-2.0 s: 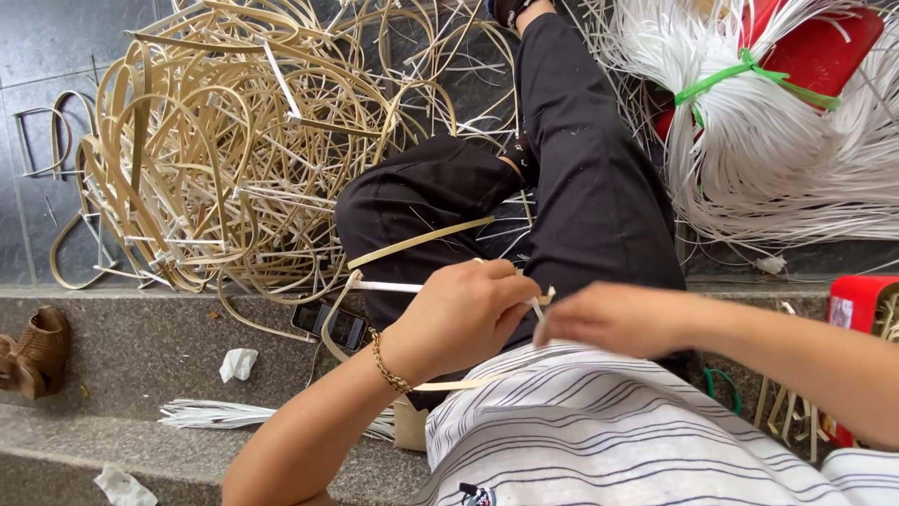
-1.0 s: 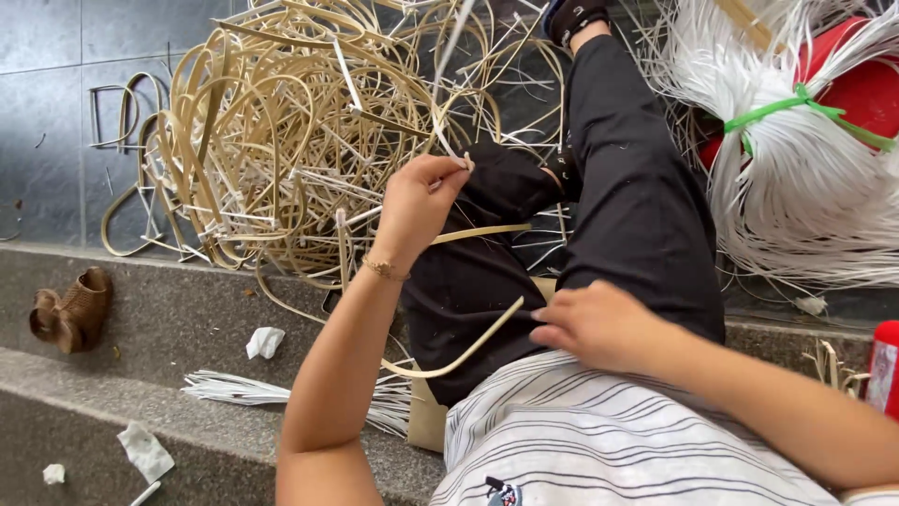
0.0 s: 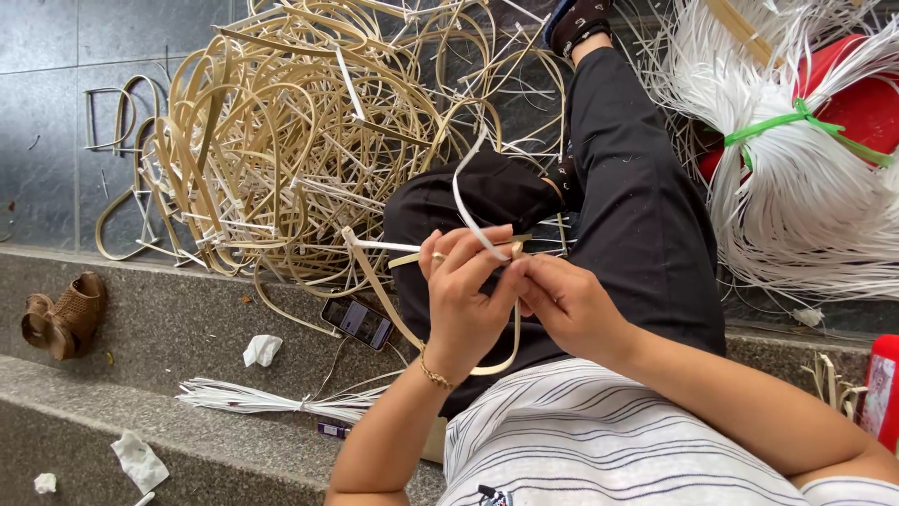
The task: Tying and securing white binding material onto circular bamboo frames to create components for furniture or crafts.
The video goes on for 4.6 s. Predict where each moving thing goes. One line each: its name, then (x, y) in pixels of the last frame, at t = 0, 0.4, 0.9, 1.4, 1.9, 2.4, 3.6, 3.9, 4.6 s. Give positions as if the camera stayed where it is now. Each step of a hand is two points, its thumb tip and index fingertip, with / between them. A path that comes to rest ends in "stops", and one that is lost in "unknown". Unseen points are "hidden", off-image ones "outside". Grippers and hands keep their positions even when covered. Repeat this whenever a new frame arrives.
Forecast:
bamboo loop frame with white-wrapped crossbar: (414, 335) (426, 363) (418, 325) stops
white binding strip: (461, 200) (493, 225) (536, 189) (531, 252) (572, 364) (586, 176) (568, 311) (586, 336) (554, 283)
left hand: (525, 271)/(520, 251) (496, 311)/(500, 320) (532, 280)/(523, 271) (521, 279)/(519, 269) (526, 286)/(533, 277) (537, 296)/(552, 281) (544, 280)/(540, 271) (555, 294)/(537, 288) (541, 300)/(546, 290)
right hand: (521, 281)/(506, 257) (509, 333)/(496, 330) (535, 235)/(532, 242) (526, 307)/(535, 299) (566, 290)/(556, 289) (562, 248)/(555, 259) (582, 330)/(575, 315) (580, 311)/(568, 309) (572, 276)/(563, 253)

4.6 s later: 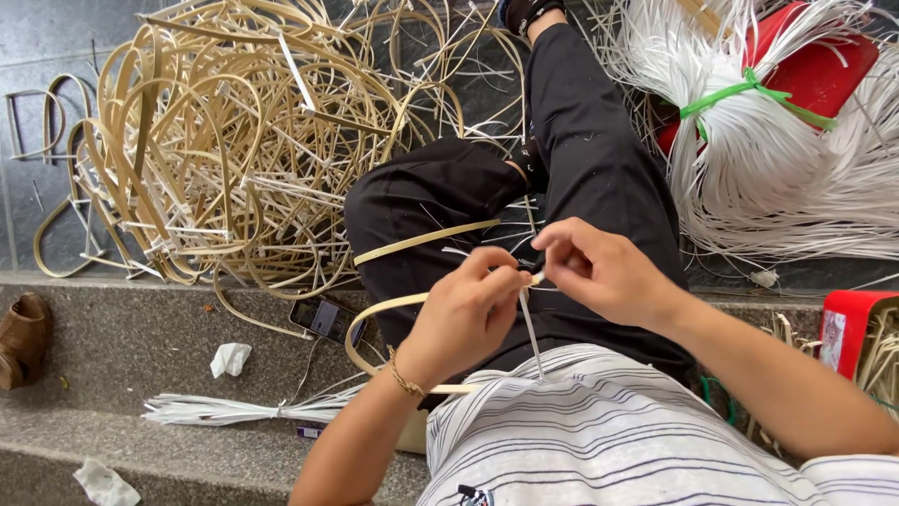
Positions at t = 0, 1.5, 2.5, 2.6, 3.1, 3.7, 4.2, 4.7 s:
bamboo loop frame with white-wrapped crossbar: (393, 335) (399, 340) (488, 218) (506, 180) (542, 129) (501, 134) (460, 132) hidden
green-handled scissors: (718, 399) (718, 399) (718, 399) (722, 371) (742, 344) (647, 317) (673, 311) (713, 348)
white binding strip: (534, 275) (525, 280) hidden hidden (524, 191) (537, 197) hidden hidden
left hand: (522, 294)/(525, 285) (510, 284)/(522, 271) (436, 211)/(442, 197) (423, 172)/(424, 161) (457, 185)/(455, 178) (505, 240)/(497, 231) (426, 228)/(421, 227) (423, 252)/(408, 234)
right hand: (551, 267)/(540, 244) (530, 278)/(510, 258) (694, 362)/(723, 328) (690, 374)/(718, 340) (695, 354)/(716, 322) (591, 342)/(594, 288) (627, 317)/(652, 275) (699, 360)/(730, 341)

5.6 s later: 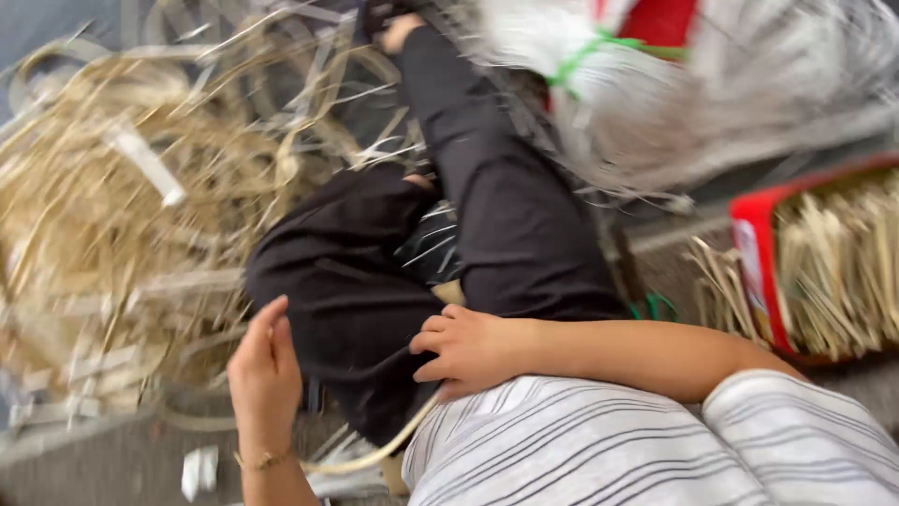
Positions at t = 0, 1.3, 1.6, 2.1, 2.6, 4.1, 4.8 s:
long curved bamboo strip: (386, 450) (406, 417) (406, 417) (270, 422) (277, 407) (259, 412) (283, 397)
short bamboo crossbar stick: hidden (656, 271) (630, 259) (397, 308) (412, 313) (446, 300) (442, 311)
left hand: (279, 321)/(275, 300) (269, 289)/(270, 274) (301, 298)/(303, 275) (391, 314)/(369, 281) (393, 326)/(395, 310) (335, 282)/(338, 266) (399, 280)/(405, 268)
right hand: (446, 375)/(423, 366) (721, 287)/(736, 267) (650, 272)/(656, 264) (431, 321)/(418, 308) (432, 324)/(410, 312) (441, 305)/(444, 313) (433, 314)/(442, 321)

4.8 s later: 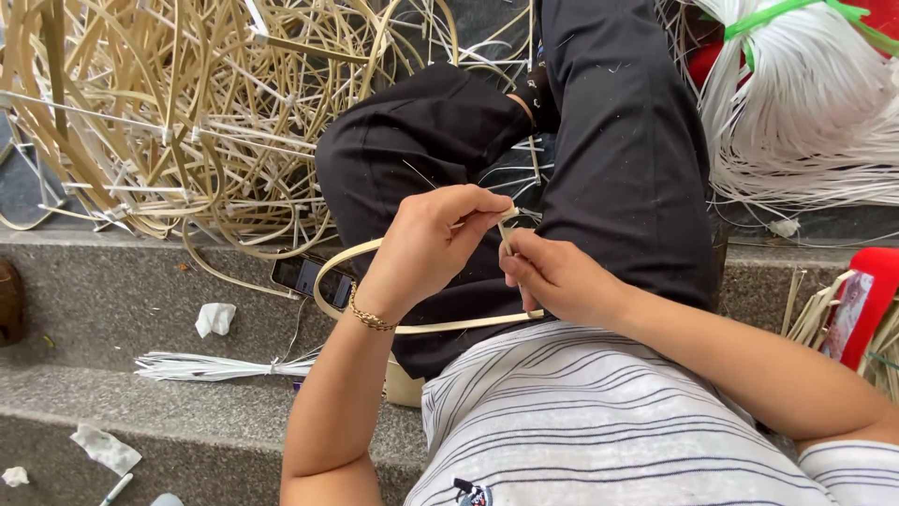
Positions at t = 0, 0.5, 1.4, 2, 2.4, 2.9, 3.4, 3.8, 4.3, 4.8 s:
long curved bamboo strip: (320, 288) (322, 271) (336, 248) (331, 257) (332, 288) (321, 298) (322, 302) (327, 308) (327, 307) (323, 315)
short bamboo crossbar stick: (514, 260) (517, 253) (518, 232) (518, 240) (525, 277) (497, 280) (496, 282) (509, 299) (506, 299) (504, 306)
white binding strip: hidden hidden (720, 84) (742, 118) (477, 123) (636, 158) (654, 169) (567, 171) (571, 174) (560, 132)
left hand: (492, 214)/(503, 203) (506, 213)/(507, 199) (483, 175)/(481, 168) (490, 180)/(489, 171) (503, 212)/(502, 209) (473, 214)/(470, 205) (471, 208)/(468, 196) (507, 249)/(503, 229) (511, 252)/(506, 240) (504, 257)/(508, 242)
right hand: (504, 261)/(509, 270) (504, 253)/(503, 259) (702, 101)/(713, 108) (745, 80)/(750, 79) (528, 157)/(521, 149) unknown

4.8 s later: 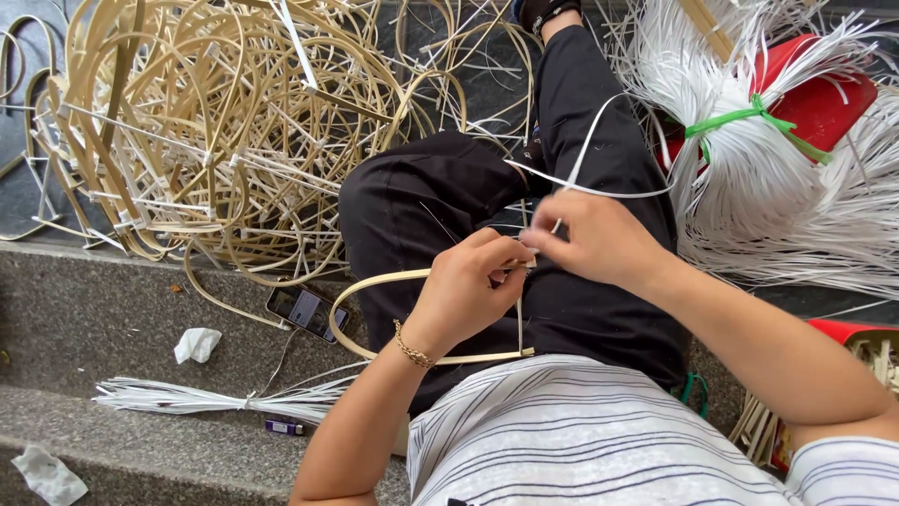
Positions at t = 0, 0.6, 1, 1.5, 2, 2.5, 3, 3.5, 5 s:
long curved bamboo strip: (334, 318) (343, 301) (345, 301) (341, 312) (338, 317) (336, 322) (329, 336) (335, 335) (330, 322)
white binding strip: (576, 171) (594, 163) (544, 155) (495, 155) (504, 186) (529, 187) (534, 296) (530, 198) (561, 156)
left hand: (524, 271)/(529, 258) (543, 270)/(537, 261) (545, 260)/(531, 257) (547, 273)/(534, 270) (509, 256)/(514, 242) (531, 275)/(537, 267) (509, 271)/(522, 259) (521, 305)/(526, 283) (505, 254)/(489, 249)
right hand: (531, 237)/(531, 230) (545, 244)/(556, 252) (545, 248)/(546, 231) (512, 235)/(533, 248) (530, 279)/(521, 268) (536, 251)/(550, 254) (532, 292)/(532, 307) (521, 259)/(533, 265) (527, 232)/(527, 257)

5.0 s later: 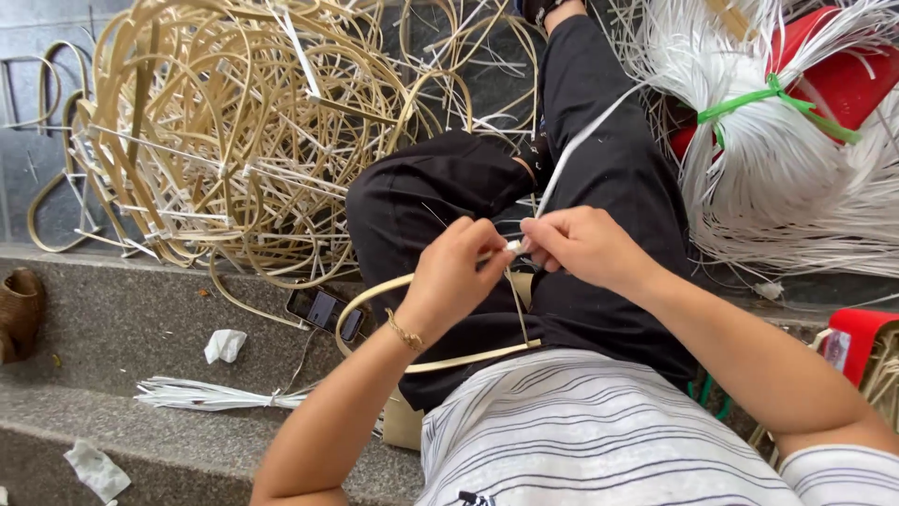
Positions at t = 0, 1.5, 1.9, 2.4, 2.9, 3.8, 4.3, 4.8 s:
long curved bamboo strip: (341, 326) (345, 320) (380, 390) (389, 401) (405, 378) (394, 379) (397, 368) (414, 363)
short bamboo crossbar stick: (520, 306) (508, 296) (521, 285) (511, 253) (457, 197) (529, 256) (541, 282) (563, 319)
white binding strip: (565, 157) (588, 162) (532, 148) (572, 211) (587, 224) (614, 248) (508, 256) (660, 279)
left hand: (511, 257)/(495, 252) (487, 246)/(477, 239) (470, 228)/(473, 231) (441, 251)/(445, 245) (384, 218)/(373, 233) (456, 255)/(445, 254) (470, 283)/(466, 276) (466, 287)/(459, 283)
right hand: (533, 235)/(535, 259) (699, 142)/(673, 139) (573, 206)/(547, 202) (464, 307)/(454, 297) unknown

